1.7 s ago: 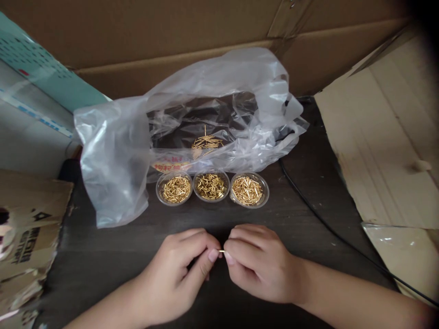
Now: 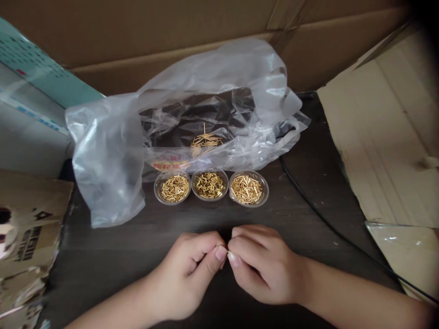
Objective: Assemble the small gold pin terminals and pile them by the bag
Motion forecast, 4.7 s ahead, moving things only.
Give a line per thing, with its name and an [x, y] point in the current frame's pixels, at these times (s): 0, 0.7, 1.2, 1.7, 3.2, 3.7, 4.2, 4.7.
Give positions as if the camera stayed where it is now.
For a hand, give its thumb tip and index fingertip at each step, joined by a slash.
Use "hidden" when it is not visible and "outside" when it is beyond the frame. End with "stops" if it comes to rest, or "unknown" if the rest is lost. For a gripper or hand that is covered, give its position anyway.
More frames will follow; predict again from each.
right hand: [232, 253]/[242, 273] [235, 256]/[243, 277] [235, 255]/[239, 276] [234, 260]/[241, 280] [233, 253]/[251, 268] [233, 254]/[257, 268] [233, 254]/[258, 267] [232, 257]/[255, 271]

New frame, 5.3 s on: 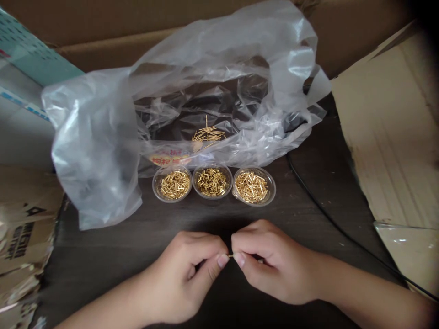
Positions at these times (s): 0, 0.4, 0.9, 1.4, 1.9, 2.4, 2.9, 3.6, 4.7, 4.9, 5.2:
small gold pin terminal: [230, 256] [233, 261] [232, 262] [228, 261] [226, 258] [227, 257] [255, 285] [249, 278] [230, 255] [229, 258] [228, 260]
left hand: [225, 256]/[213, 278] [224, 260]/[216, 285] [223, 264]/[226, 282] [218, 260]/[221, 277] [220, 255]/[221, 277] [222, 261]/[223, 276] [242, 286]/[235, 309] [238, 279]/[229, 301] [224, 256]/[225, 267] [223, 255]/[223, 272] [220, 257]/[224, 271]
right hand: [238, 257]/[263, 267] [242, 263]/[260, 275] [239, 266]/[256, 277] [230, 267]/[234, 279] [227, 266]/[235, 279] [227, 259]/[235, 278] outside/[252, 263] outside/[242, 274] [241, 256]/[242, 271] [239, 258]/[244, 276] [240, 259]/[247, 283]

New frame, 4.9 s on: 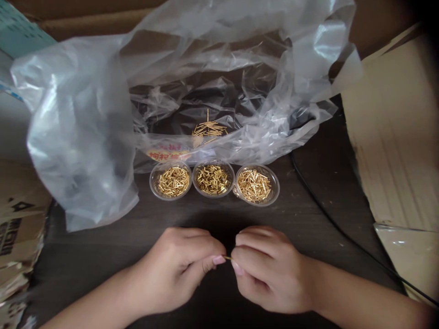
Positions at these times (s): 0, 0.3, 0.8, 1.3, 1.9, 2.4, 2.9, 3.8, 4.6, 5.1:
small gold pin terminal: [228, 259] [228, 260] [226, 256] [228, 255] [227, 254] [227, 253] [227, 252] [225, 252] [231, 266] [229, 268]
left hand: [223, 255]/[223, 273] [219, 258]/[223, 272] [219, 257]/[223, 272] [222, 254]/[224, 277] [224, 253]/[220, 278] [222, 252]/[221, 275] [222, 250]/[222, 273] [216, 254]/[223, 268] [216, 269]/[225, 284] [218, 267]/[224, 285]
right hand: [239, 259]/[244, 277] [240, 260]/[246, 284] [238, 259]/[252, 277] [232, 251]/[251, 273] [225, 251]/[246, 274] [226, 253]/[246, 273] [225, 252]/[248, 271] [224, 253]/[241, 274] [237, 266]/[260, 283] [236, 266]/[260, 282]

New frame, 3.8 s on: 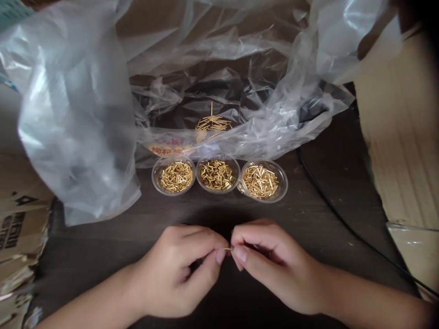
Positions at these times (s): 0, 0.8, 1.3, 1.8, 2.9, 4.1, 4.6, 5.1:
small gold pin terminal: [228, 249] [235, 263] [234, 265] [232, 261] [229, 259] [231, 252] hidden hidden
left hand: [220, 251]/[227, 265] [220, 265]/[229, 281] [221, 264]/[228, 283] [220, 259]/[228, 275] [222, 263]/[224, 271] [223, 253]/[230, 257] [222, 256]/[233, 260] [220, 255]/[227, 259]
right hand: [228, 250]/[245, 272] [242, 264]/[266, 282] [240, 264]/[266, 280] [239, 262]/[268, 278] [232, 262]/[252, 282] [235, 255]/[245, 273] [241, 252]/[249, 272] [229, 250]/[240, 262]

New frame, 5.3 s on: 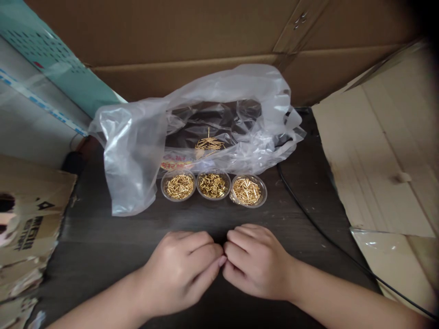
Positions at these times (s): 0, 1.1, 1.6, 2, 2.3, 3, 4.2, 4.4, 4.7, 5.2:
left hand: [219, 257]/[225, 261] [225, 247]/[229, 262] [219, 243]/[225, 257] [222, 246]/[224, 262] [221, 246]/[222, 262] [220, 249]/[220, 267] [216, 256]/[217, 270] [216, 255]/[218, 269] [216, 253]/[218, 268] [217, 250]/[218, 268]
right hand: [226, 253]/[234, 264] [230, 250]/[234, 263] [235, 246]/[234, 260] [236, 248]/[236, 265] [236, 249]/[239, 266] [233, 246]/[237, 263] [232, 250]/[237, 269] [230, 252]/[234, 266] [230, 252]/[233, 269] [231, 248]/[243, 264]

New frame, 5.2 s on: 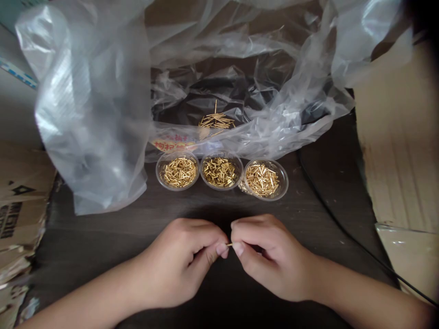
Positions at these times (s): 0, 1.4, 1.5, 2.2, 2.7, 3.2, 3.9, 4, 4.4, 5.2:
small gold pin terminal: [230, 245] [230, 247] [232, 248] [232, 254] [231, 254] [230, 253] hidden hidden hidden [223, 239]
left hand: [221, 246]/[221, 266] [223, 246]/[225, 268] [223, 245]/[229, 266] [220, 252]/[230, 270] [221, 249]/[227, 267] [220, 249]/[227, 269] [224, 244]/[228, 248] [223, 242]/[226, 245] [221, 237]/[220, 239] [223, 244]/[218, 255]
right hand: [238, 245]/[251, 264] [242, 249]/[258, 266] [241, 248]/[259, 265] [241, 255]/[261, 271] [242, 256]/[260, 271] [239, 257]/[252, 272] [225, 247]/[230, 266] [224, 247]/[233, 266] [205, 205]/[204, 208] [174, 164]/[164, 165]

